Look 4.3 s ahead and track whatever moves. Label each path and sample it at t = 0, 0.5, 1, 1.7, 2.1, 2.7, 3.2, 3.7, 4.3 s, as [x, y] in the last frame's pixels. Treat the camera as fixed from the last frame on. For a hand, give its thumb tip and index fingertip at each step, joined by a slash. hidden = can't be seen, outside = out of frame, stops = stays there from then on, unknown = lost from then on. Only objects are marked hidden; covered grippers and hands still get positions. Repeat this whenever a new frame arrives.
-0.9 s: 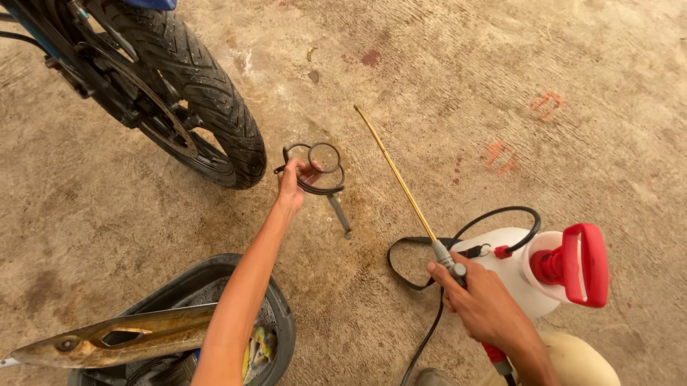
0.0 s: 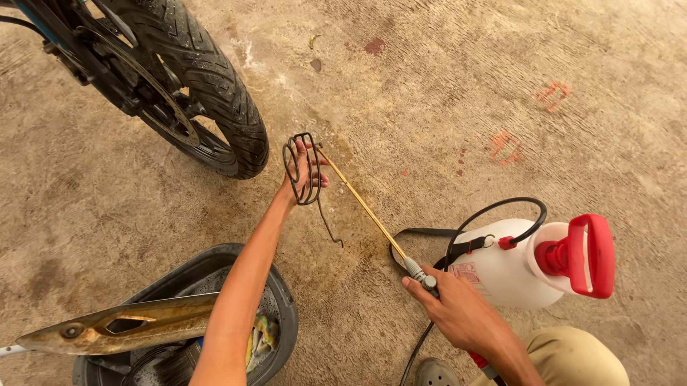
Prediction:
black wire guard with bracket: [305, 172] [298, 167] [308, 167] [307, 173] [302, 173] [299, 172] [297, 173] [296, 170] [294, 163]
brass spray wand with grey and red handle: [400, 252] [404, 252] [400, 248] [410, 239] [410, 233] [409, 264] [417, 258] [421, 246] [415, 272]
left hand: [299, 140]/[311, 145] [291, 138]/[315, 144] [283, 135]/[324, 147] [294, 136]/[332, 155] [293, 136]/[326, 156] [288, 135]/[322, 154] [286, 136]/[316, 155] [284, 136]/[317, 153] [275, 137]/[301, 142]
right hand: [406, 282]/[418, 285] [410, 283]/[417, 279] [411, 279]/[427, 287] [422, 270]/[450, 283] [425, 267]/[458, 284] [427, 295]/[450, 303] [435, 296]/[455, 300] [438, 283]/[450, 281] [442, 305]/[456, 308]

